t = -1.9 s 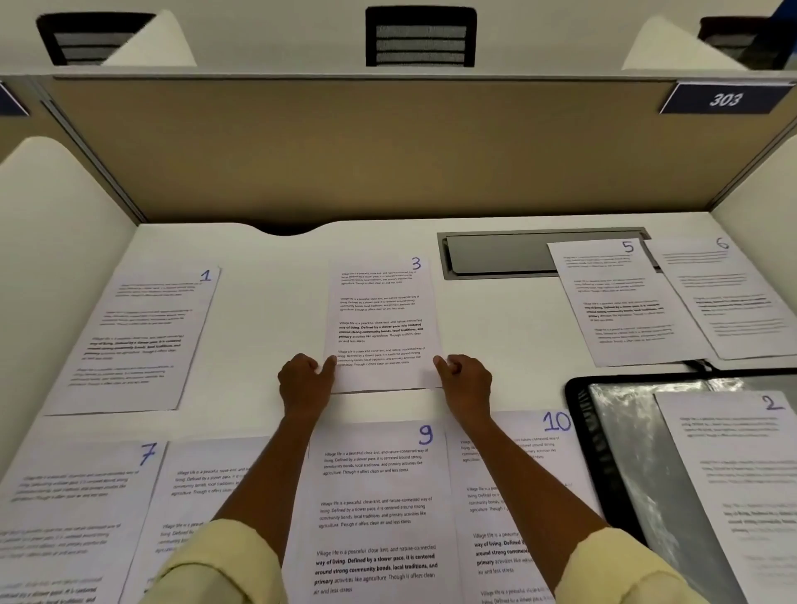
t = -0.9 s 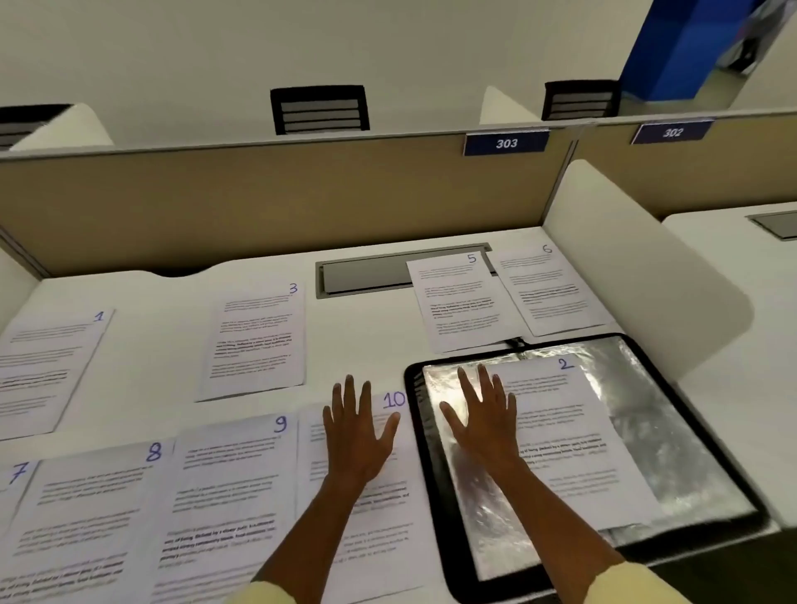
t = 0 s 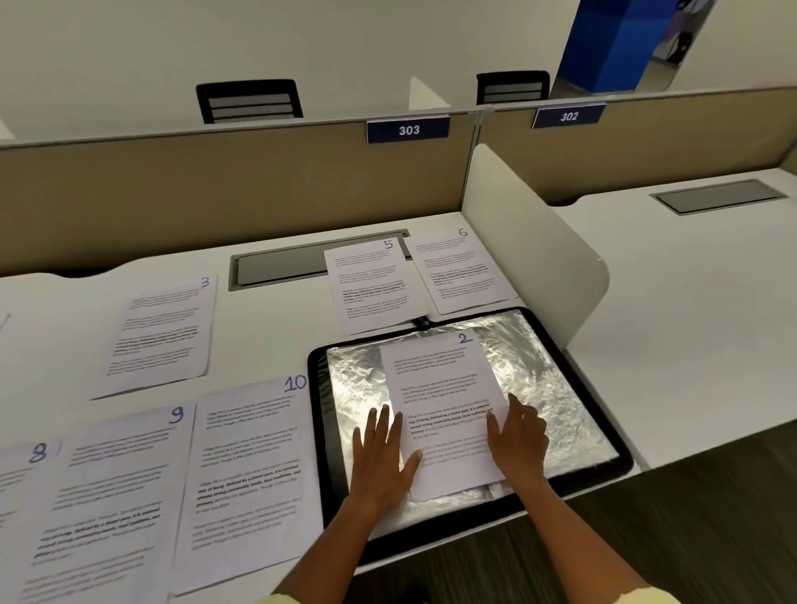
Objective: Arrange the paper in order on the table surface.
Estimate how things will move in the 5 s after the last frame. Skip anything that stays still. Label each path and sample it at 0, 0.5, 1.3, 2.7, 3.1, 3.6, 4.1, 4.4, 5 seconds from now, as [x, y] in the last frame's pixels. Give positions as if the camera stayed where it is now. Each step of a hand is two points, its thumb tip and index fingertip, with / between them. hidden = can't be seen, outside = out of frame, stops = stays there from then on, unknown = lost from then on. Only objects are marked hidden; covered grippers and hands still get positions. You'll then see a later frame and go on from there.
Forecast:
printed sheet numbered 2: [445, 411] [446, 414] [460, 405] [189, 428] [111, 416] [71, 385] [41, 361] [35, 358] [33, 357]
left hand: [419, 449]/[395, 408] [420, 454]/[400, 412] [413, 446]/[397, 411] [93, 538]/[96, 540] [8, 523]/[7, 521] outside outside outside outside
right hand: [492, 414]/[513, 399] [506, 427]/[505, 423] [528, 415]/[520, 417] [234, 502]/[245, 494] [165, 475]/[175, 467] [125, 427]/[131, 420] [86, 400]/[92, 394] [81, 391]/[81, 385] [86, 395]/[82, 391]

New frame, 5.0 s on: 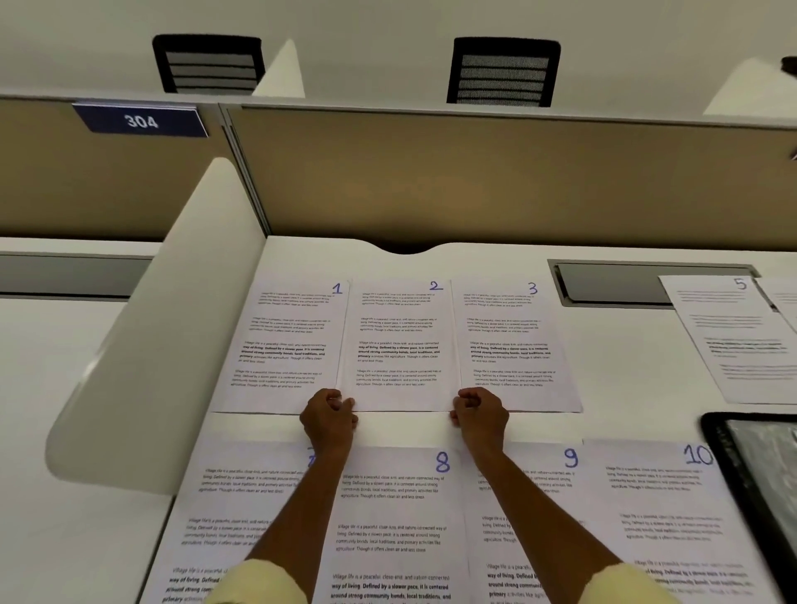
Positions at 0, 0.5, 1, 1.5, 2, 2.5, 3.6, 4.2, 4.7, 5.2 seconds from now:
left hand: [350, 402]/[343, 398] [368, 413]/[356, 403] [491, 465]/[452, 426] [560, 527]/[519, 472] outside/[600, 586] outside outside outside outside outside
right hand: [463, 402]/[460, 397] [492, 404]/[496, 398] [545, 447]/[555, 410] [608, 514]/[607, 450] outside/[706, 569] outside outside outside outside outside

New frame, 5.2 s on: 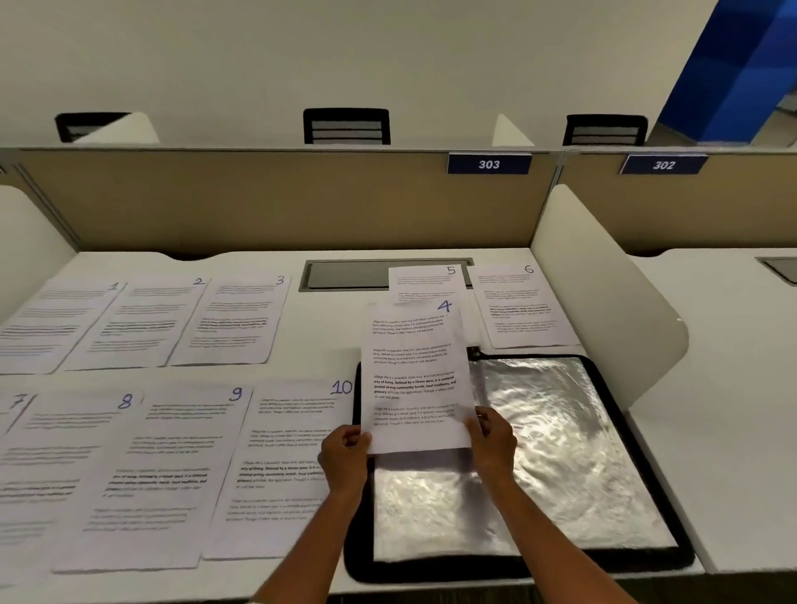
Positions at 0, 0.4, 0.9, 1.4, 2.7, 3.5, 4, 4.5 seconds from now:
printed sheet numbered 4: [416, 375] [364, 336] [343, 315] [338, 312] stops
clear plastic folder sleeves: [430, 473] [430, 473] [430, 473] [430, 473] [430, 473] [430, 473] [438, 447] [436, 435]
left hand: [368, 436]/[365, 431] [310, 378]/[309, 374] [291, 345]/[289, 341] [289, 343]/[285, 340] [368, 441]/[347, 409] [381, 524]/[376, 487] [353, 547]/[359, 509] [376, 555]/[373, 505]
right hand: [465, 416]/[467, 413] [409, 372]/[407, 366] [380, 337]/[382, 334] [377, 338]/[381, 335] [411, 437]/[436, 405] [386, 550]/[416, 489] [378, 546]/[400, 504] [440, 507]/[429, 513]

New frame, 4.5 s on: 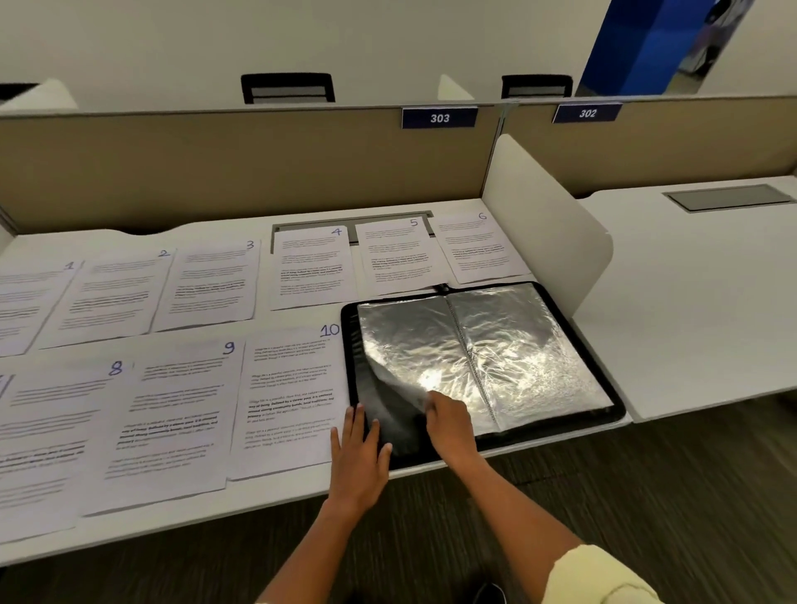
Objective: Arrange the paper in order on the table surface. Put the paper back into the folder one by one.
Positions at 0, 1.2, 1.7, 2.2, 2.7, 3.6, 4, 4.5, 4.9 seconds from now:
clear plastic folder sleeves: [421, 355] [517, 350] [517, 348] [523, 349] [523, 349] [523, 349] [523, 349] hidden hidden
left hand: [387, 442]/[376, 413] [515, 400]/[504, 372] [520, 405]/[506, 374] [525, 404]/[505, 372] [524, 404]/[498, 371] [353, 431]/[317, 399] [216, 458]/[177, 429] [81, 459]/[40, 435] [34, 410]/[5, 398]
right hand: [433, 404]/[424, 411] [580, 396]/[579, 382] [580, 388]/[585, 369] [551, 397]/[542, 366] [546, 392]/[544, 361] [375, 422]/[380, 381] [245, 443]/[259, 392] [125, 439]/[141, 390] [69, 391]/[91, 351]

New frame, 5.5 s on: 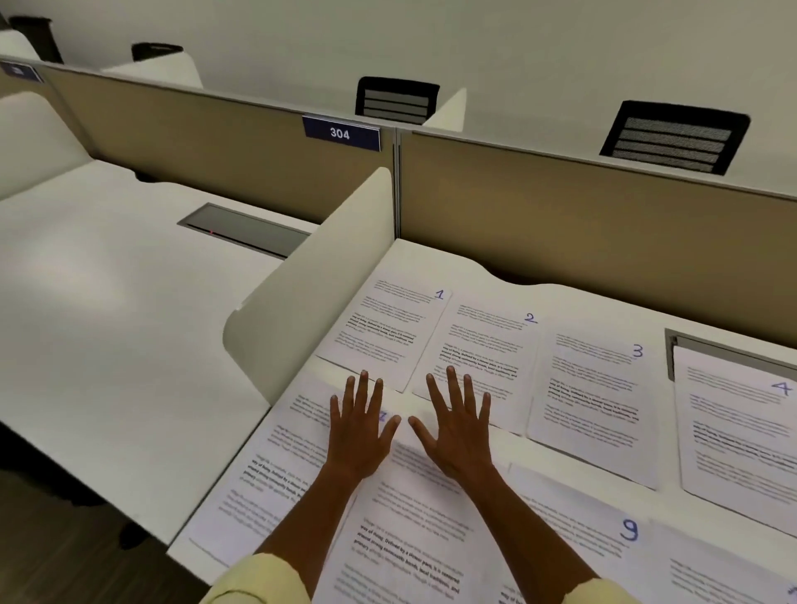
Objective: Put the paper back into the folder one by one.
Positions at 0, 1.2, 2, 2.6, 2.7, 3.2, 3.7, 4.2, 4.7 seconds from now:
printed sheet numbered 1: [385, 330] [385, 330] [391, 330] [389, 311] [388, 308] [422, 315] [474, 367] [575, 528] outside
left hand: [396, 414]/[375, 383] [377, 353]/[366, 324] [377, 353]/[366, 324] [363, 330]/[353, 309] [363, 319]/[345, 299] [384, 310]/[383, 318] [431, 354]/[431, 357] [517, 493]/[515, 490] outside
right hand: [413, 416]/[434, 380] [408, 307]/[431, 290] [446, 278]/[447, 278] [448, 259]/[451, 254] [449, 253]/[452, 248] [500, 265]/[503, 262] [533, 372]/[541, 376] [622, 595]/outside outside

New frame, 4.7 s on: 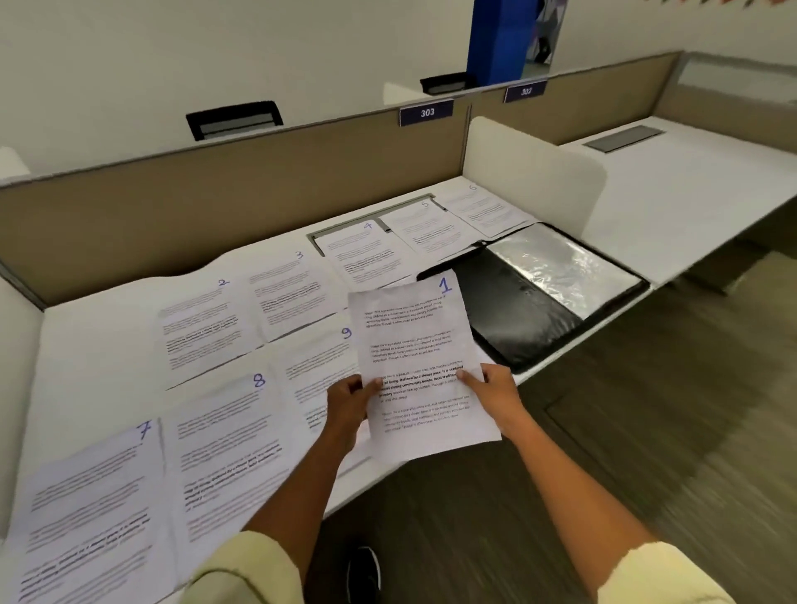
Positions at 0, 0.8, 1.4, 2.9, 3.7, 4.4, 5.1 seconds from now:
printed sheet numbered 1: [420, 369] [538, 314] [579, 302] [685, 346] [683, 341] [681, 340] [664, 336]
left hand: [382, 381]/[378, 378] [500, 308]/[501, 309] [540, 300]/[542, 303] [600, 300]/[594, 300] [592, 294]/[595, 294] stops
right hand: [457, 372]/[458, 380] [571, 319]/[570, 326] [612, 307]/[607, 311] [705, 333]/[698, 338] [705, 330]/[701, 334] [701, 327]/[699, 330] [673, 313]/[660, 301]

